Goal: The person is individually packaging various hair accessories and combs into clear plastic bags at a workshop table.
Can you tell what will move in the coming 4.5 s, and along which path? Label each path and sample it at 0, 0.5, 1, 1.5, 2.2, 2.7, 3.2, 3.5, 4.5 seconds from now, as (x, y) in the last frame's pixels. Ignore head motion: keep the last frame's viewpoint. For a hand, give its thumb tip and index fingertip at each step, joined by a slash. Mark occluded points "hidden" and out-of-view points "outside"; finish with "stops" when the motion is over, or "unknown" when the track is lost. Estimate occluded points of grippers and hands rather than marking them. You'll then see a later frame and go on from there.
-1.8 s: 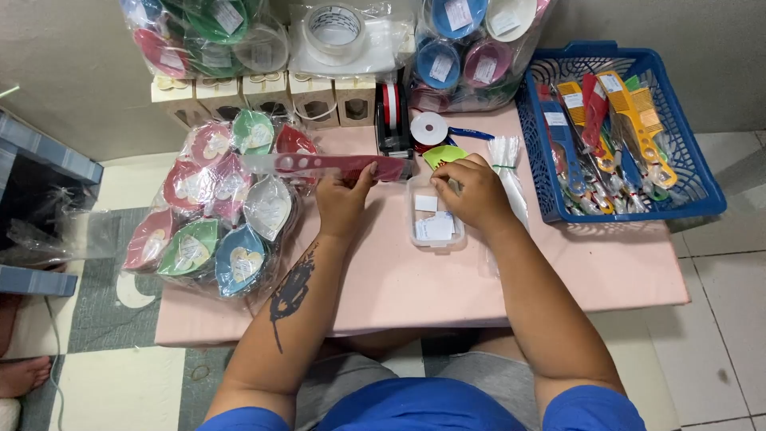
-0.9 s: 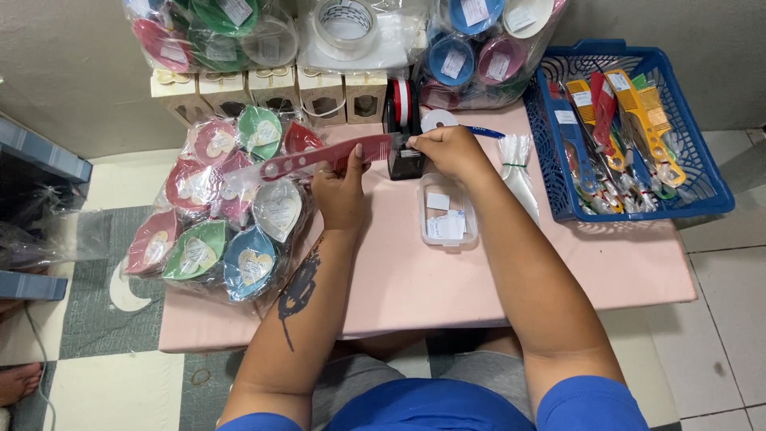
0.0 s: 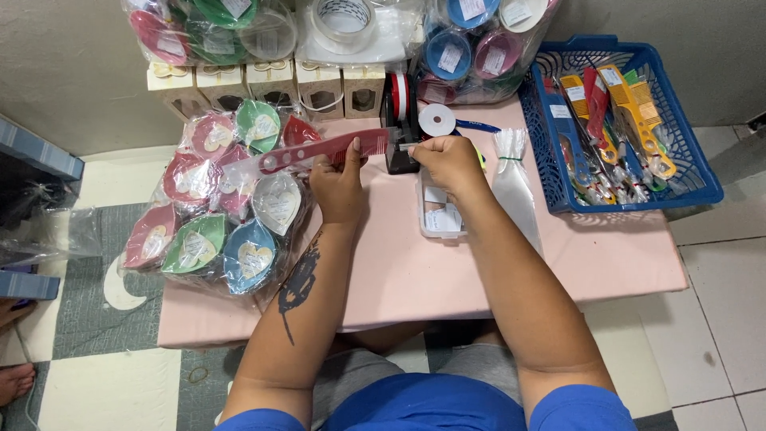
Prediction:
red comb in clear plastic sleeve: (324, 150) (327, 151) (329, 152) (341, 155) (345, 155) (349, 159) (352, 159) (353, 161) (346, 159)
left hand: (351, 144)/(348, 157) (357, 143)/(353, 156) (358, 145)/(354, 150) (371, 143)/(368, 142) (376, 147)/(372, 148) (382, 149)/(378, 149) (388, 150)/(383, 154) (391, 150)/(387, 158) (383, 146)/(380, 156)
right hand: (414, 150)/(413, 153) (416, 156)/(413, 156) (418, 163)/(417, 161) (403, 149)/(431, 110) (407, 156)/(409, 149) (401, 160)/(408, 139) (401, 159)/(403, 153) (400, 159)/(398, 152) (395, 175)/(391, 152)

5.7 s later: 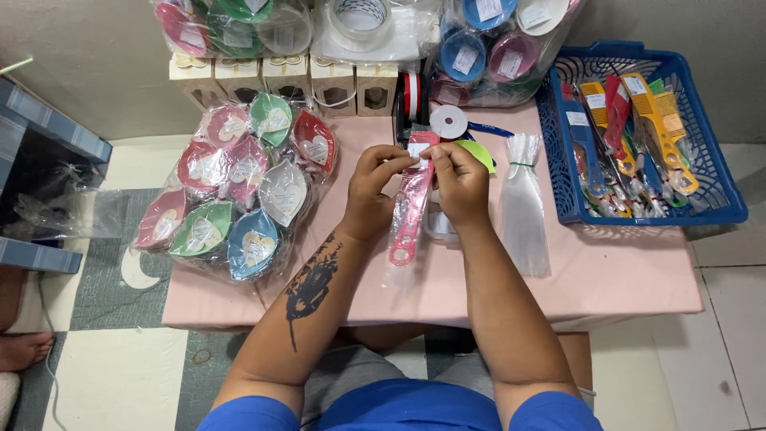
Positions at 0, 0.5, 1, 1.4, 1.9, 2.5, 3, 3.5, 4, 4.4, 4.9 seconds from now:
red comb in clear plastic sleeve: (412, 198) (412, 188) (349, 137) (342, 140) (342, 143) (340, 145) stops
small white paper label: (418, 151) (411, 148) (314, 124) (301, 130) (301, 136) (299, 138) stops
left hand: (415, 175)/(417, 156) (417, 183)/(416, 192) (352, 142)/(362, 149) (389, 149)/(388, 155) (400, 155)/(395, 155) (401, 156)/(395, 156) (393, 152)/(388, 149) (398, 154)/(393, 150) stops
right hand: (439, 147)/(422, 151) (428, 149)/(423, 134) (402, 170)/(402, 154) (412, 160)/(412, 147) (413, 161)/(412, 147) (415, 162)/(421, 138) (413, 162)/(411, 142) (415, 160)/(412, 146) (413, 162)/(414, 145) (414, 161)/(412, 149) (416, 161)/(413, 154)

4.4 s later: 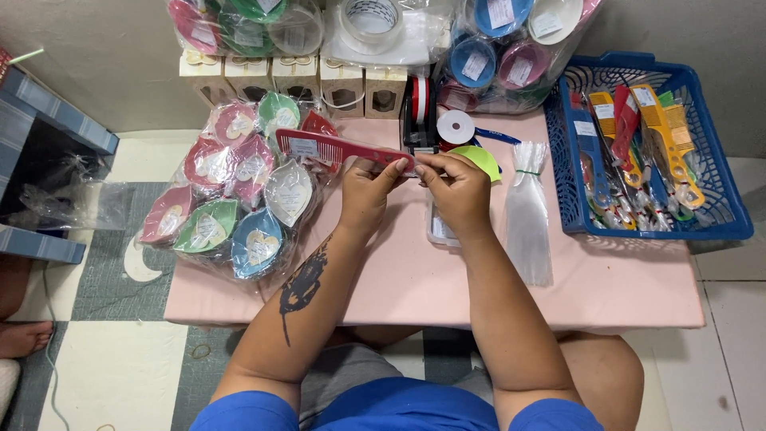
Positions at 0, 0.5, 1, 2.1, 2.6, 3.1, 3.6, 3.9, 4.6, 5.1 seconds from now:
left hand: (403, 158)/(399, 155) (408, 160)/(402, 155) (413, 162)/(407, 156) (412, 169)/(403, 162) (411, 168)/(405, 169) (412, 166)/(405, 165) (423, 163)/(413, 160) (420, 165)/(410, 157) (406, 161)/(397, 158) (408, 166)/(398, 161)
right hand: (420, 166)/(419, 154) (422, 166)/(420, 159) (425, 165)/(424, 161) (422, 172)/(420, 164) (417, 174)/(416, 167) (417, 179)/(417, 157) (424, 167)/(422, 159) (427, 165)/(427, 158) (408, 178)/(407, 160) (415, 173)/(414, 164)

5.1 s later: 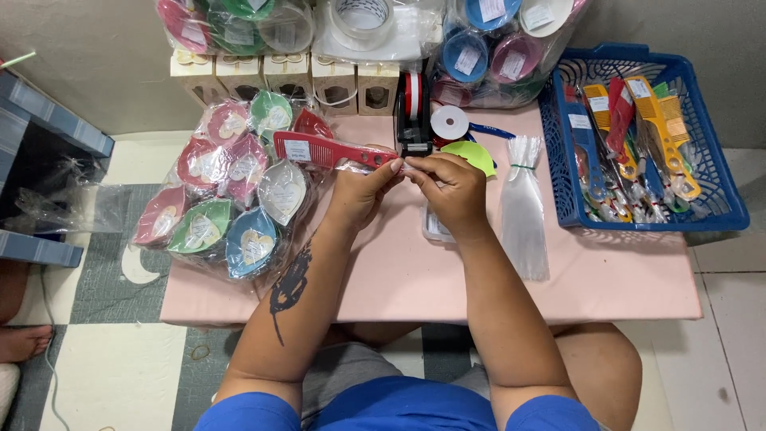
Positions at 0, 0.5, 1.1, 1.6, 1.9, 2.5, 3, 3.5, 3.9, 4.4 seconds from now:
red comb in clear plastic sleeve: (337, 152) (337, 152) (336, 156) (337, 155) (339, 157) (340, 150) (340, 164) (365, 205) (398, 233) (390, 241)
small white paper label: (297, 150) (296, 149) (294, 152) hidden hidden hidden hidden hidden (368, 268) (368, 271)
left hand: (402, 162)/(392, 156) (401, 162)/(393, 158) (408, 168)/(404, 159) (394, 158)/(412, 164) (394, 165)/(397, 147) (398, 164)/(398, 142) (407, 171)/(407, 156) (404, 197)/(427, 172) (428, 211)/(453, 187) (432, 196)/(435, 188)
right hand: (409, 168)/(407, 159) (412, 161)/(409, 160) (416, 167)/(412, 166) (410, 168)/(409, 168) (409, 163)/(409, 165) (413, 159)/(413, 157) (422, 167)/(420, 162) (443, 170)/(440, 166) (455, 174)/(453, 167) (434, 193)/(431, 186)

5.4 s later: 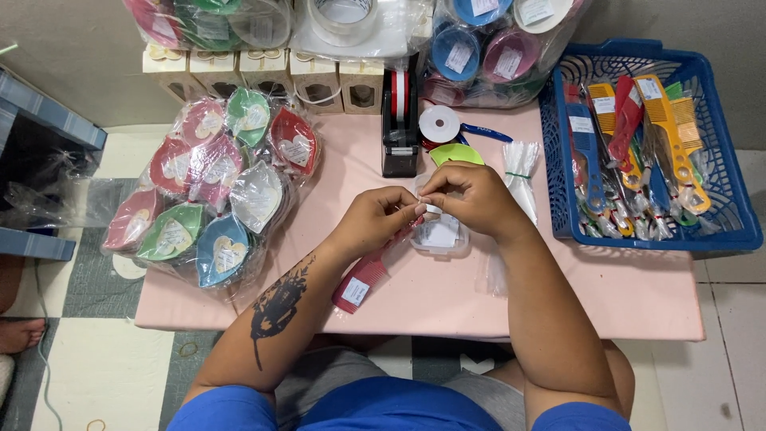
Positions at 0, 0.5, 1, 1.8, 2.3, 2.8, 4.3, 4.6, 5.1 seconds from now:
small red twist tie: hidden hidden hidden hidden (452, 160) (460, 152) (408, 191) stops
left hand: (420, 213)/(422, 213) (416, 205)/(418, 212) (412, 204)/(413, 211) (415, 207)/(415, 214) (415, 208)/(416, 215) (414, 208)/(415, 216) (409, 195)/(407, 202) (411, 199)/(407, 191) (412, 197)/(407, 185)
right hand: (422, 198)/(421, 192) (440, 181)/(435, 173) (466, 160)/(460, 155) (465, 167)/(462, 164) (457, 162)/(457, 159) (466, 155)/(464, 152) (418, 190)/(411, 183) stops

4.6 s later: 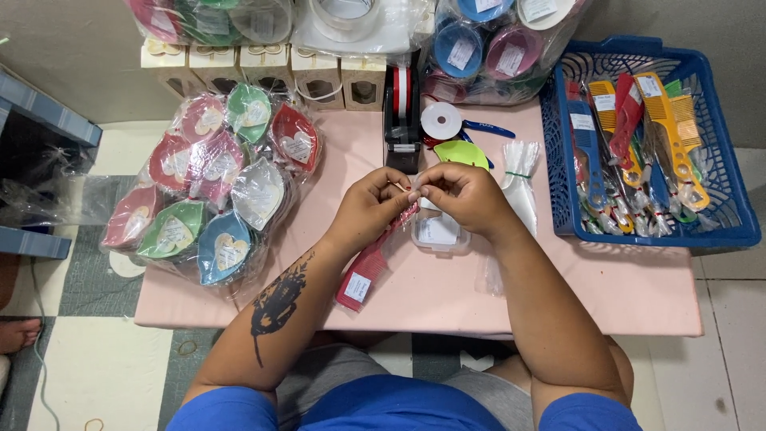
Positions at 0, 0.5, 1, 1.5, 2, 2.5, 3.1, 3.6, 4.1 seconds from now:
small red twist tie: (407, 188) (409, 188) (409, 192) (412, 201) (414, 200) (417, 189) (420, 187) (422, 187) (428, 192)
right hand: (419, 188)/(413, 181) (420, 190)/(414, 184) (419, 192)/(414, 183) (420, 205)/(406, 176) (422, 197)/(417, 193) (425, 187)/(423, 181) (429, 184)/(424, 177) stops

